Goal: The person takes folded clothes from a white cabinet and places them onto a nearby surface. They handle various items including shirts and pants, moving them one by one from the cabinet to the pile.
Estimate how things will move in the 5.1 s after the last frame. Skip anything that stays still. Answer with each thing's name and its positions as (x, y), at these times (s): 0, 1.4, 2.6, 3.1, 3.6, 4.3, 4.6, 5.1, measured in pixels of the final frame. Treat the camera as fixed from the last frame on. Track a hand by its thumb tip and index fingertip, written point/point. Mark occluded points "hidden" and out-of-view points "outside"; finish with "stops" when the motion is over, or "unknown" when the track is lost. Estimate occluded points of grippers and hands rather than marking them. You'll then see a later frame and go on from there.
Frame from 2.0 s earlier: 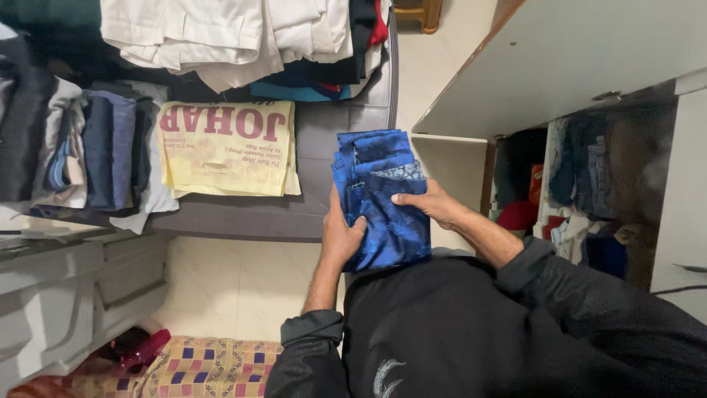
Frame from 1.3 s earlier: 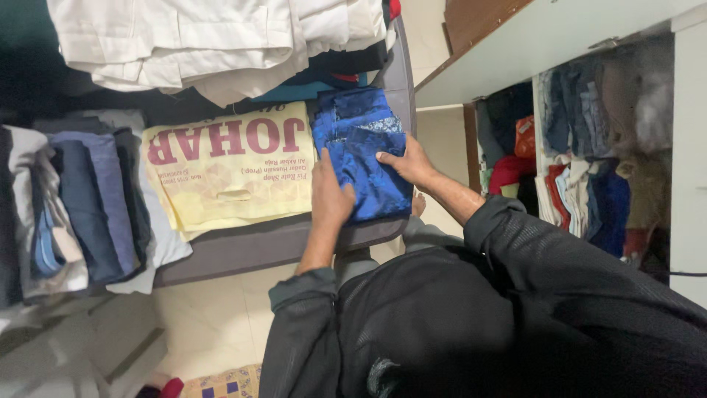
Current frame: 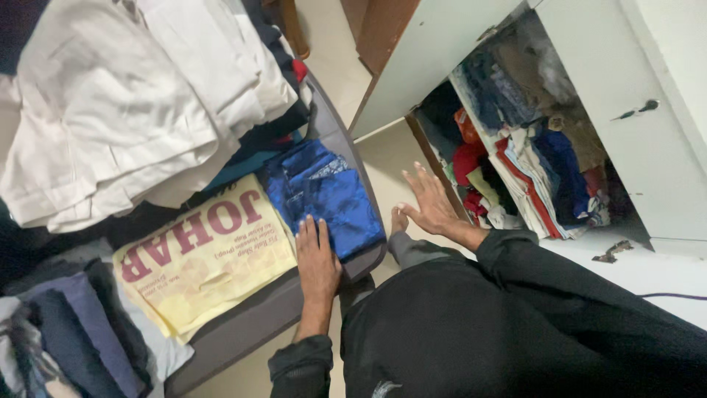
cream collared shirt: hidden outside outside outside outside outside (641, 89) (509, 84)
right hand: (400, 206)/(407, 171) (516, 185)/(511, 176) outside outside outside outside outside (679, 49)/outside

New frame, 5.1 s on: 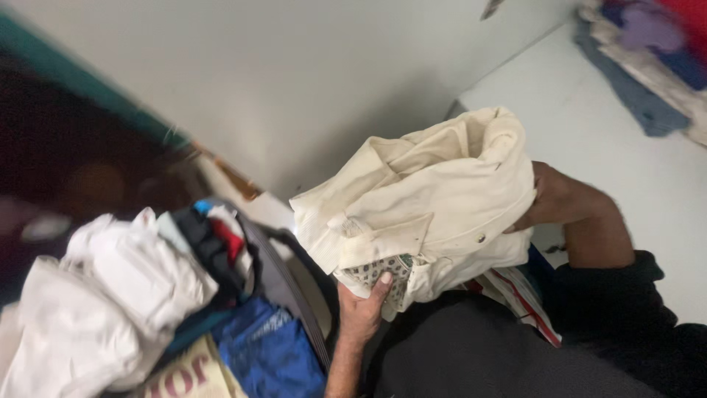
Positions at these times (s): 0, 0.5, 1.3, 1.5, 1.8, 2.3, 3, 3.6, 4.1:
cream collared shirt: (420, 216) (321, 287) (257, 385) (242, 397) outside outside outside outside outside
left hand: (389, 275)/(375, 249) (283, 371)/(277, 351) outside outside outside outside outside outside outside
right hand: (506, 233)/(477, 175) (358, 295)/(336, 250) outside/(240, 354) outside/(231, 361) outside/(208, 376) outside outside/(175, 370) outside outside

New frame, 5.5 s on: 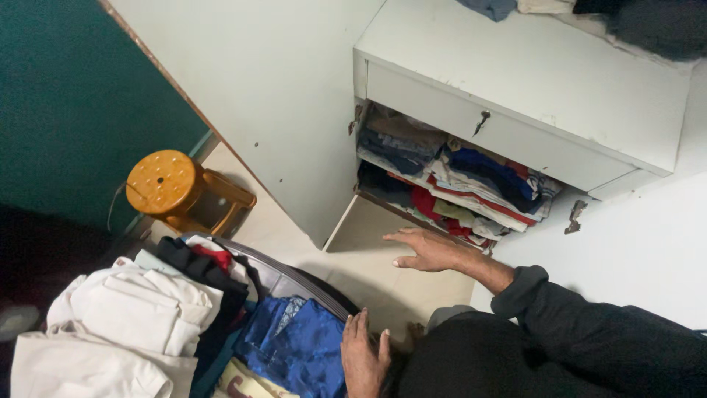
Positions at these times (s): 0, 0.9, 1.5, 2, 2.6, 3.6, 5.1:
folded red and lavender clothes: hidden outside outside outside outside outside (445, 100)
left hand: (385, 334)/(362, 311) (437, 138)/(419, 124) outside outside outside outside outside/(422, 18)
right hand: (397, 266)/(387, 237) outside outside outside outside outside outside

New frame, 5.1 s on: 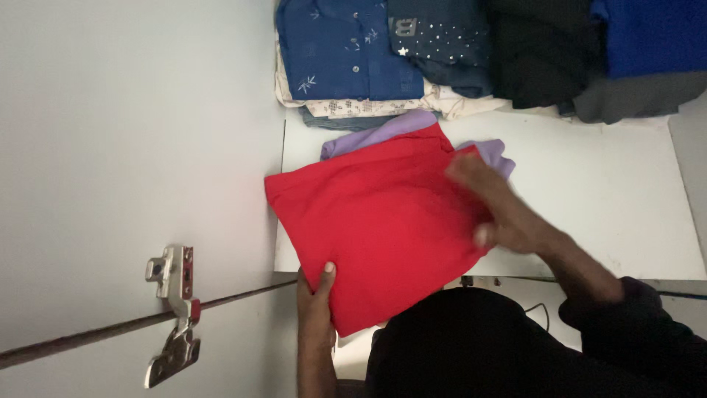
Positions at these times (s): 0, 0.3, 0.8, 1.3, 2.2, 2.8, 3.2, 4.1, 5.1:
folded red and lavender clothes: (378, 221) (380, 223) (383, 252) (417, 345) outside outside outside outside outside
left hand: (335, 263)/(320, 254) (345, 260)/(329, 249) (334, 329)/(347, 296) outside outside outside outside outside outside
right hand: (464, 243)/(455, 173) (443, 216)/(473, 150) (428, 247)/(442, 161) (472, 347)/(427, 260) outside outside outside outside outside

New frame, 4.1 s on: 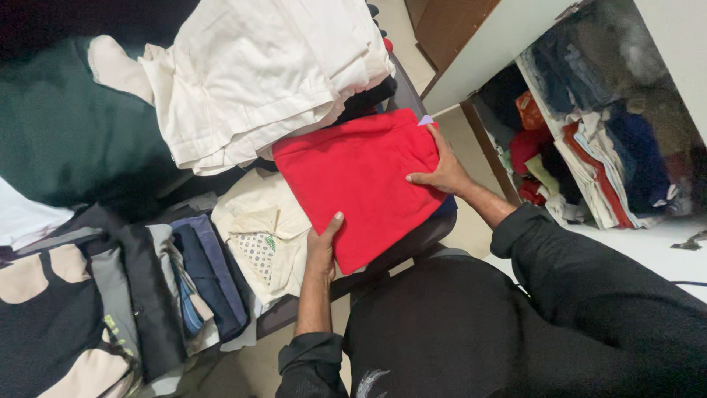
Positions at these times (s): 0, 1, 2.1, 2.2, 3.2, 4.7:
folded red and lavender clothes: (362, 186) (366, 177) (370, 178) stops
left hand: (341, 216)/(336, 208) (406, 234)/(397, 220) (367, 250)/(347, 256) (379, 245)/(335, 239) (402, 224)/(358, 169) (678, 131)/(686, 97)
right hand: (409, 179)/(431, 124) (380, 143)/(336, 112) (390, 154)/(407, 106) (385, 170)/(397, 116) (415, 206)/(428, 159) outside

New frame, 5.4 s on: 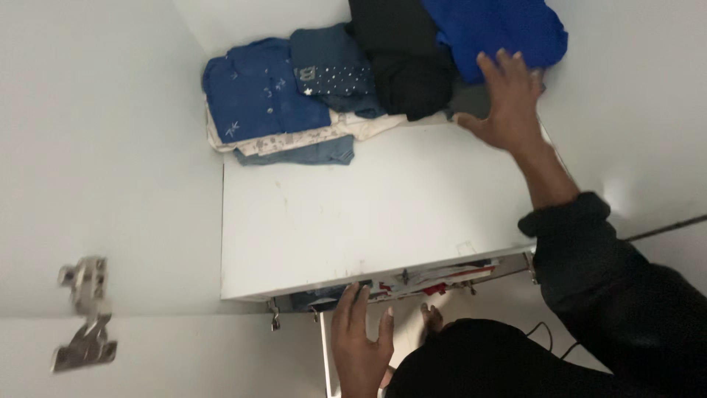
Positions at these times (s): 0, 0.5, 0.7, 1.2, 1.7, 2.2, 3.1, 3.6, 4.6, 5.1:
plain royal blue garment: (499, 31) (499, 31) (491, 18) (450, 75) (345, 264) (353, 313) outside outside outside outside
left hand: (387, 312)/(365, 289) (409, 268)/(389, 249) (410, 262)/(389, 244) (392, 259)/(365, 227) (304, 308)/(318, 283) outside/(316, 384) outside outside outside outside
right hand: (457, 124)/(482, 59) (474, 58)/(487, 16) (491, 36)/(503, 6) (470, 90)/(481, 70) (360, 347)/(335, 293) (317, 324)/(305, 276) outside outside outside outside

